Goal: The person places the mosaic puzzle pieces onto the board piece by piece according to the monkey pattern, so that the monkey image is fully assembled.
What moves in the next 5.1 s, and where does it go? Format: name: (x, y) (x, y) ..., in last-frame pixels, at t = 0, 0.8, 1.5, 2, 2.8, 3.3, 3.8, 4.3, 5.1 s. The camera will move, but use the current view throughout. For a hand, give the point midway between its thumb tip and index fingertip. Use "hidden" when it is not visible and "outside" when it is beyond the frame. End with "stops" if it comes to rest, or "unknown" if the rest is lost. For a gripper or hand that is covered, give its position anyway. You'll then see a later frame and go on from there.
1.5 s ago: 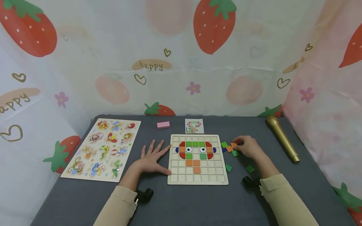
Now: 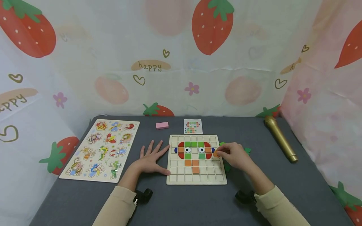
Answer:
orange square tile: (216, 154) (200, 170) (196, 178) stops
dark green square tile: (233, 153) (233, 153) (233, 153) (233, 153) (233, 153) (233, 153) (233, 153) (225, 152) (197, 163)
right hand: (212, 150) (198, 165) (193, 172) (194, 171) (216, 157) (229, 151) (229, 153) (220, 149) (195, 159)

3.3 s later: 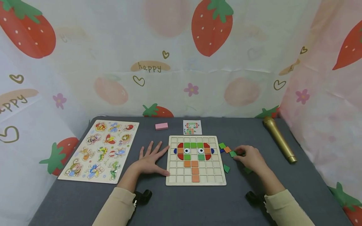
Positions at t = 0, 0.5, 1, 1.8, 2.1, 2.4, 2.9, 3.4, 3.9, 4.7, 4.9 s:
dark green square tile: (232, 154) (232, 154) (224, 153) (197, 164) (189, 171) stops
right hand: (228, 151) (228, 154) (220, 150) (194, 160) (187, 166) (186, 167) (184, 165) (186, 165) (202, 159) (229, 160) (234, 161)

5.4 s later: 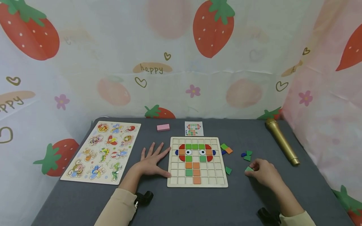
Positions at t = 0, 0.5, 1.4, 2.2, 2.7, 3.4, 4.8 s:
dark green square tile: (249, 170) (240, 164) (214, 163) (190, 176) (189, 180) stops
right hand: (241, 167) (234, 163) (210, 162) (188, 169) (186, 174) (197, 166) (221, 167)

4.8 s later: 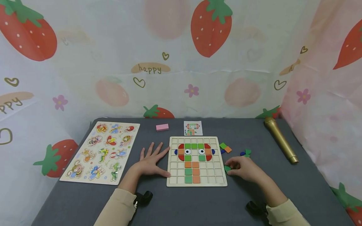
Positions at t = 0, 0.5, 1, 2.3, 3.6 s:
green quarter-circle tile: (227, 169) (230, 166) (221, 160) (202, 172) (203, 172)
right hand: (221, 166) (225, 163) (217, 159) (200, 168) (218, 141)

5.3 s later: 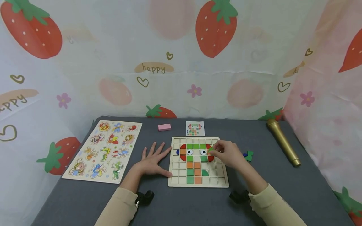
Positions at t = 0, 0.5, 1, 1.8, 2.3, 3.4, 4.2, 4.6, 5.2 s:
light green square tile: (211, 150) (198, 159) (189, 171) (183, 171) stops
right hand: (207, 149) (195, 156) (187, 166) (180, 166) (182, 165) (217, 147) (240, 154) (242, 156) (239, 156)

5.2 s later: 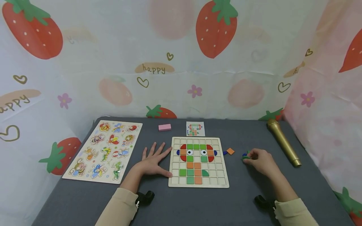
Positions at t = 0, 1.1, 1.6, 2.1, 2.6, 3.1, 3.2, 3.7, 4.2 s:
green quarter-circle tile: (246, 158) (218, 152) (204, 158) (191, 164) (183, 167) stops
right hand: (239, 156) (214, 149) (201, 154) (189, 159) (181, 162) (180, 161) (180, 161) (191, 155) (209, 148)

